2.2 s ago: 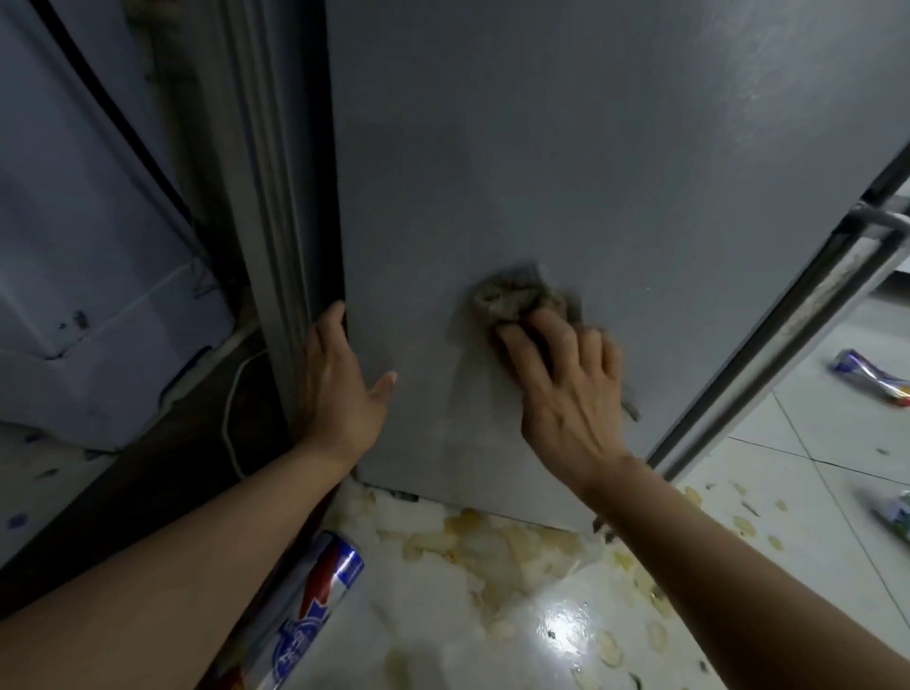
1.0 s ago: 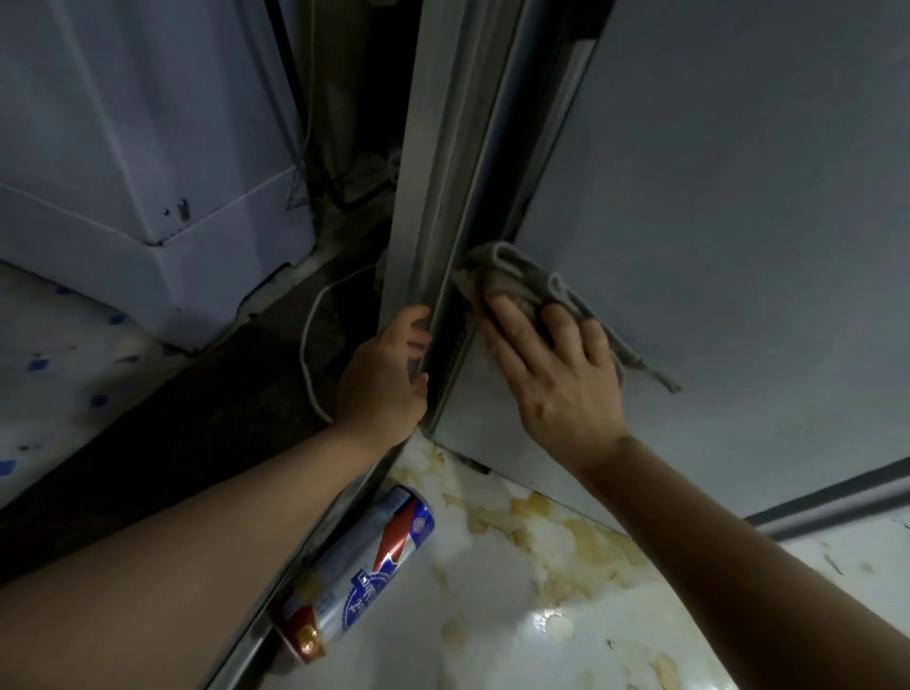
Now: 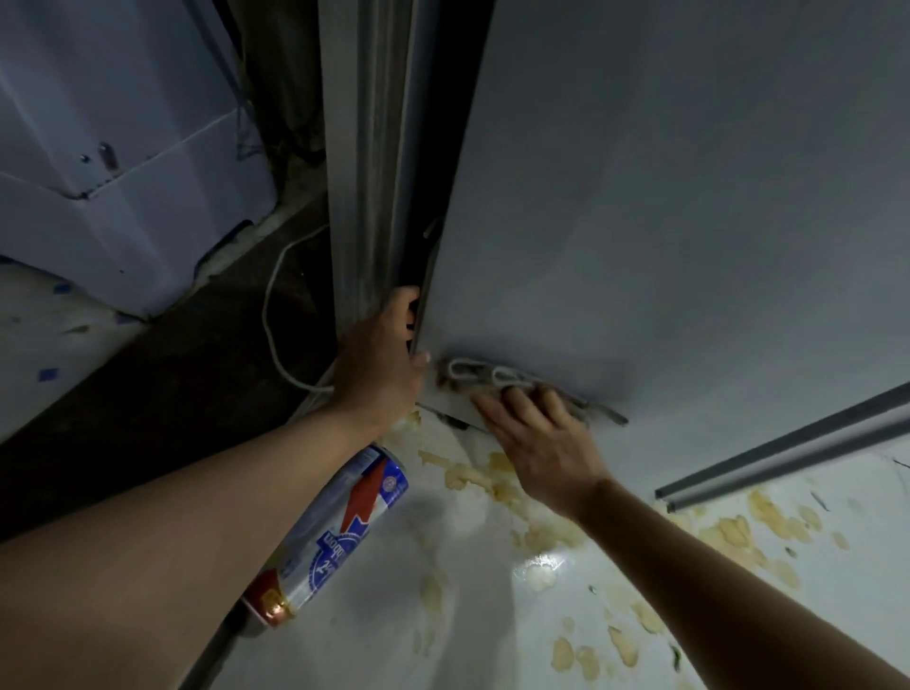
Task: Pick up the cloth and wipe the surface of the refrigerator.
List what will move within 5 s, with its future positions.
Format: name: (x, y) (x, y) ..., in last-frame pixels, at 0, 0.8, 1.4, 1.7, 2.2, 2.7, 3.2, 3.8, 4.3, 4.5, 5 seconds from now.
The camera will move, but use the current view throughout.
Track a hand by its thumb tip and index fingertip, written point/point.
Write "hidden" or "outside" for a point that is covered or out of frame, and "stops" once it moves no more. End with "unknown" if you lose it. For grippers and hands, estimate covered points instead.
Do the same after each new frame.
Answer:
grey cleaning cloth: (505, 387) (567, 401) (684, 430) (721, 425) (662, 461) (599, 470) (489, 424) (496, 430) (427, 394) (416, 393) (446, 412)
left hand: (430, 353)/(423, 291) (480, 335)/(424, 299) (479, 335)/(426, 290) (468, 345)/(414, 306) (457, 351)/(414, 331) (458, 344)/(415, 327) (439, 355)/(418, 344) (420, 337)/(410, 344) (381, 343)/(398, 342) (371, 346)/(388, 347) (409, 353)/(403, 322)
right hand: (515, 439)/(485, 392) (587, 439)/(563, 416) (701, 455)/(681, 432) (729, 467)/(719, 439) (678, 494)/(664, 478) (609, 503)/(602, 482) (501, 467)/(488, 439) (518, 477)/(497, 446) (417, 428)/(397, 399) (413, 442)/(379, 412) (458, 463)/(419, 426)

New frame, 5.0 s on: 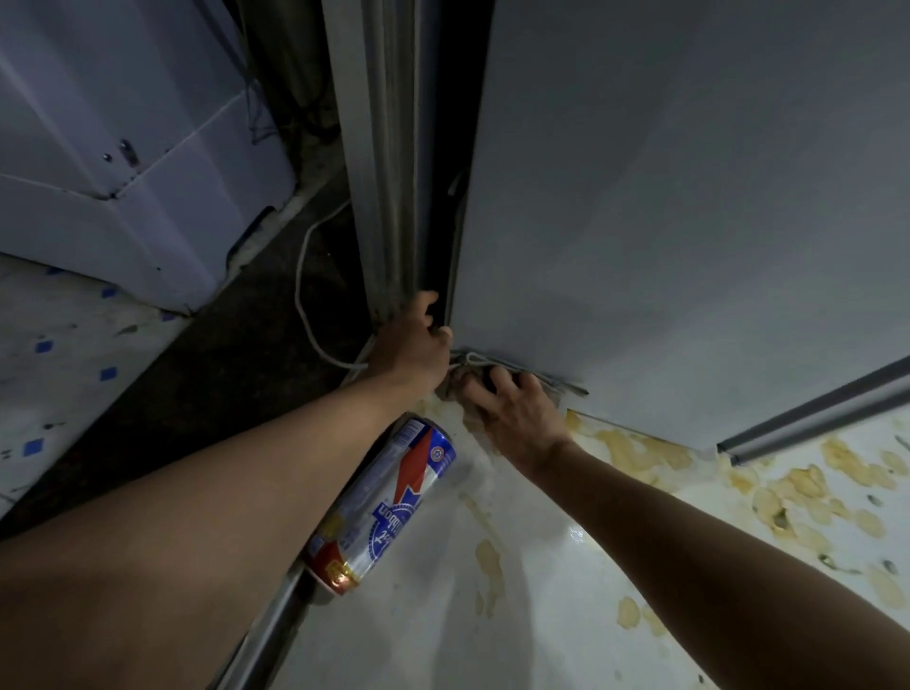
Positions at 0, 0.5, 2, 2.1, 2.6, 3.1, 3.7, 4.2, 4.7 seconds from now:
grey cleaning cloth: (486, 380) (569, 406) (823, 516) (805, 486) (718, 458) (798, 427) outside outside hidden
left hand: (444, 322)/(434, 291) (485, 308)/(449, 298) (759, 430)/(818, 409) (797, 443)/(819, 418) (771, 406)/(767, 388) (774, 397)/(843, 370) outside outside unknown
right hand: (503, 430)/(460, 396) (581, 456)/(553, 432) (867, 533)/(860, 495) (838, 515)/(836, 476) (716, 462)/(763, 435) (813, 442)/(851, 409) outside outside unknown

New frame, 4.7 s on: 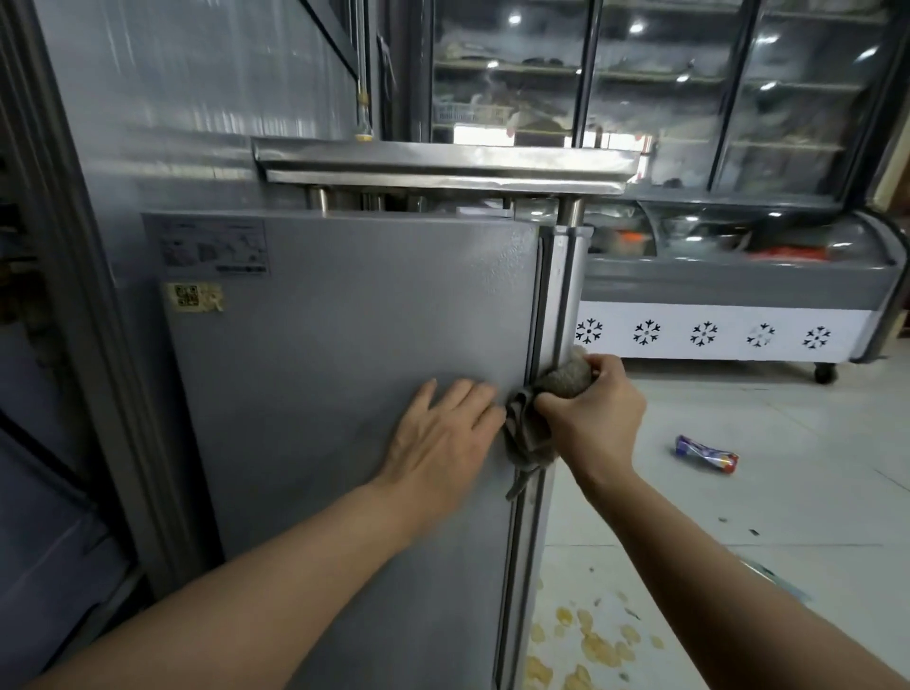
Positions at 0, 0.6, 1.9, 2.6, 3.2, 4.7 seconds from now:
grey cleaning cloth: (545, 410) (546, 394) (648, 237) outside (811, 66) (611, 156)
left hand: (474, 427)/(508, 396) (472, 348)/(519, 283) (502, 236)/(520, 210) outside (658, 67)/(618, 75) (677, 193)/(612, 148)
right hand: (546, 390)/(577, 358) (542, 386)/(571, 356) (672, 243)/(651, 203) outside (842, 55)/(768, 66) (627, 167)/(587, 139)

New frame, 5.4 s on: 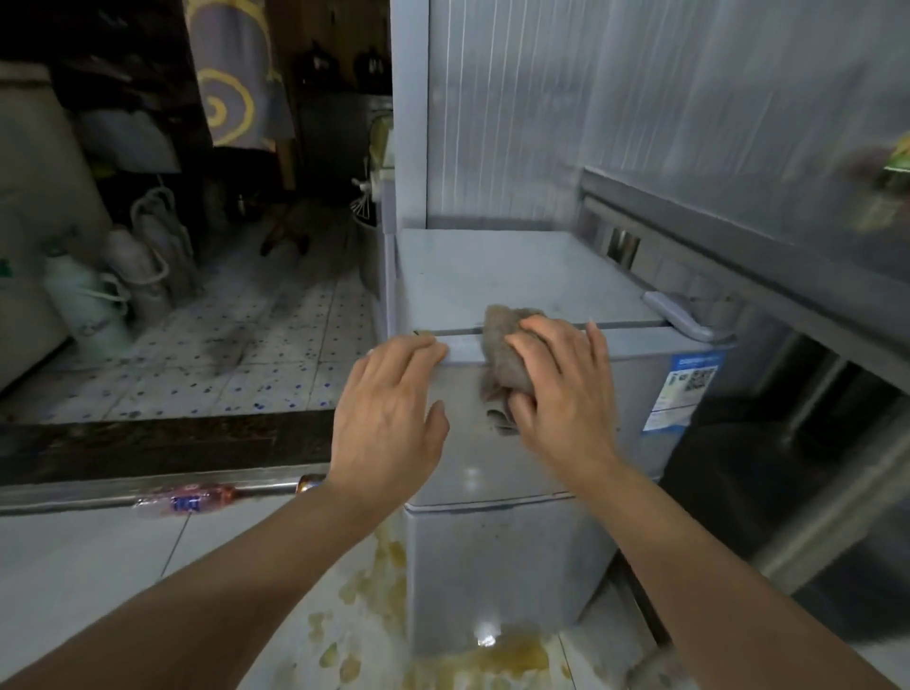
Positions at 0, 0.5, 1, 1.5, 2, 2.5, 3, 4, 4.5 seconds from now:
grey cleaning cloth: (510, 359) (662, 358) (665, 442) (693, 376) (627, 387) (553, 416) (509, 423) (417, 423) (473, 397)
left hand: (432, 409)/(436, 354) (447, 399)/(433, 347) (450, 401)/(432, 343) (456, 395)/(433, 346) (457, 392)/(434, 343) (453, 404)/(436, 342) (428, 414)/(423, 342) (363, 455)/(344, 396) (396, 484)/(382, 428)
right hand: (518, 388)/(515, 338) (672, 379)/(683, 331) (641, 451)/(697, 422) (656, 389)/(719, 356) (593, 405)/(630, 363) (522, 430)/(545, 384) (485, 445)/(492, 395) (408, 462)/(396, 440) (471, 421)/(451, 385)

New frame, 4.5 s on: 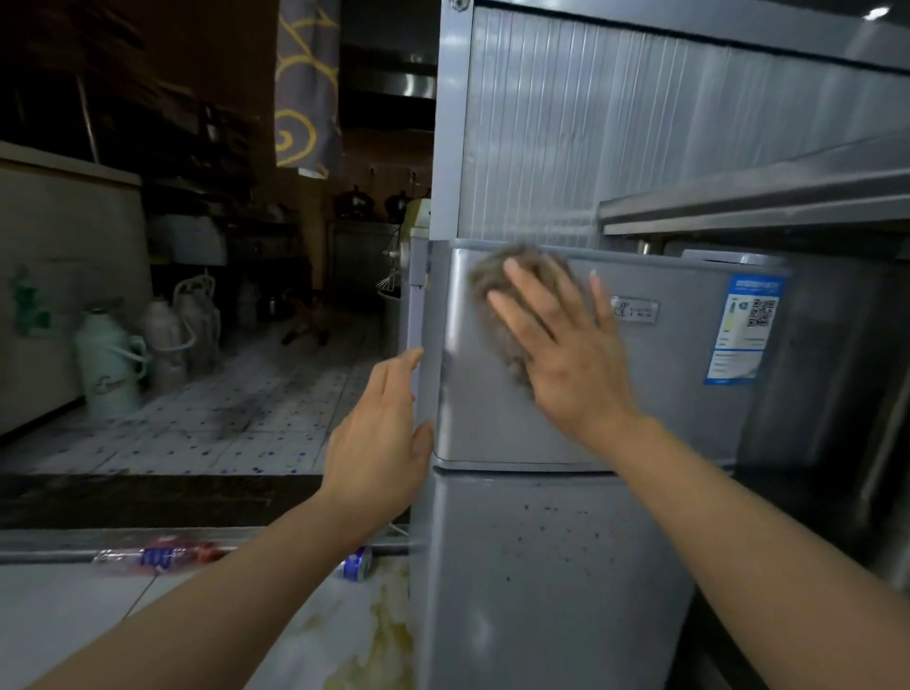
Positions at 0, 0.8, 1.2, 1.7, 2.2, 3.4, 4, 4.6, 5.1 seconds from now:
grey cleaning cloth: (520, 302) (634, 346) (513, 444) (702, 477) (517, 470) (436, 562) (518, 559) (653, 519) (674, 512)
left hand: (429, 415)/(419, 340) (460, 417)/(443, 397) (460, 416)/(443, 397) (457, 442)/(443, 439) (454, 445)/(446, 438) (379, 501)/(391, 480) (463, 523)/(438, 498) (462, 524)/(438, 505) (460, 524)/(442, 513)
right hand: (516, 344)/(499, 277) (606, 369)/(643, 308) (462, 491)/(497, 423) (692, 469)/(751, 446) (464, 497)/(517, 444) (467, 603)/(427, 583) (520, 609)/(501, 551) (610, 541)/(660, 496) (638, 526)/(687, 493)

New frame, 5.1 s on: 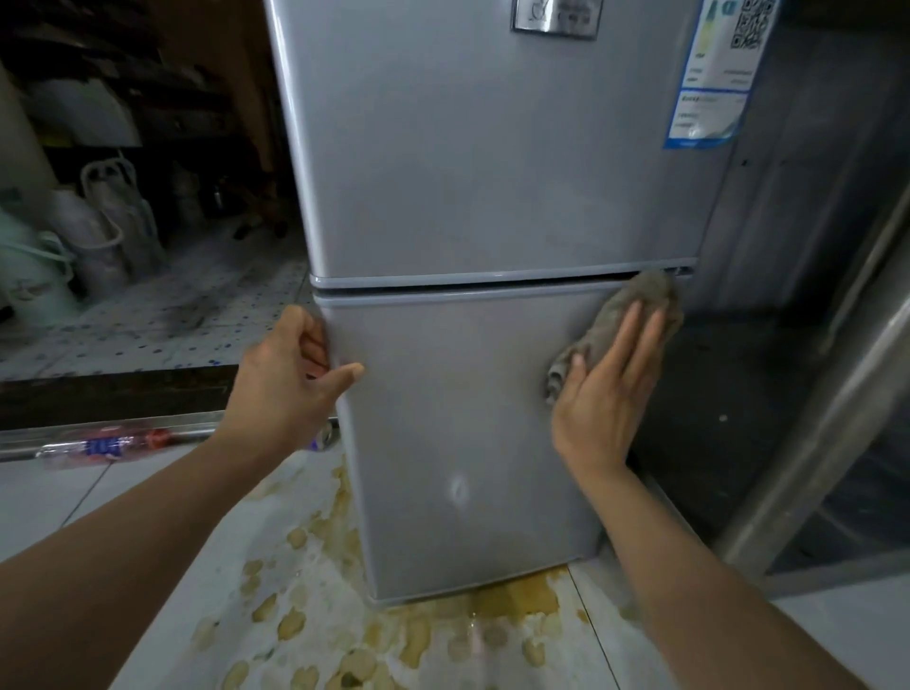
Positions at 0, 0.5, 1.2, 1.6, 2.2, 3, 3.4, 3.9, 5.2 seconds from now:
grey cleaning cloth: (619, 330) (638, 358) (585, 408) (541, 371) (464, 360) (367, 457) (372, 539) (438, 451) (515, 493)
left hand: (363, 362)/(333, 348) (360, 364)/(330, 347) (361, 419)/(336, 410) (362, 419)/(337, 411) (364, 421)/(339, 411) (269, 481)/(283, 440) (281, 509)/(294, 468) (368, 493)/(353, 472) (384, 484)/(353, 462)
right hand: (577, 350)/(636, 307) (627, 344)/(682, 333) (542, 412)/(604, 401) (485, 378)/(566, 359) (429, 387)/(454, 333) (361, 481)/(349, 468) (390, 575)/(353, 554) (445, 475)/(412, 451) (518, 515)/(518, 488)

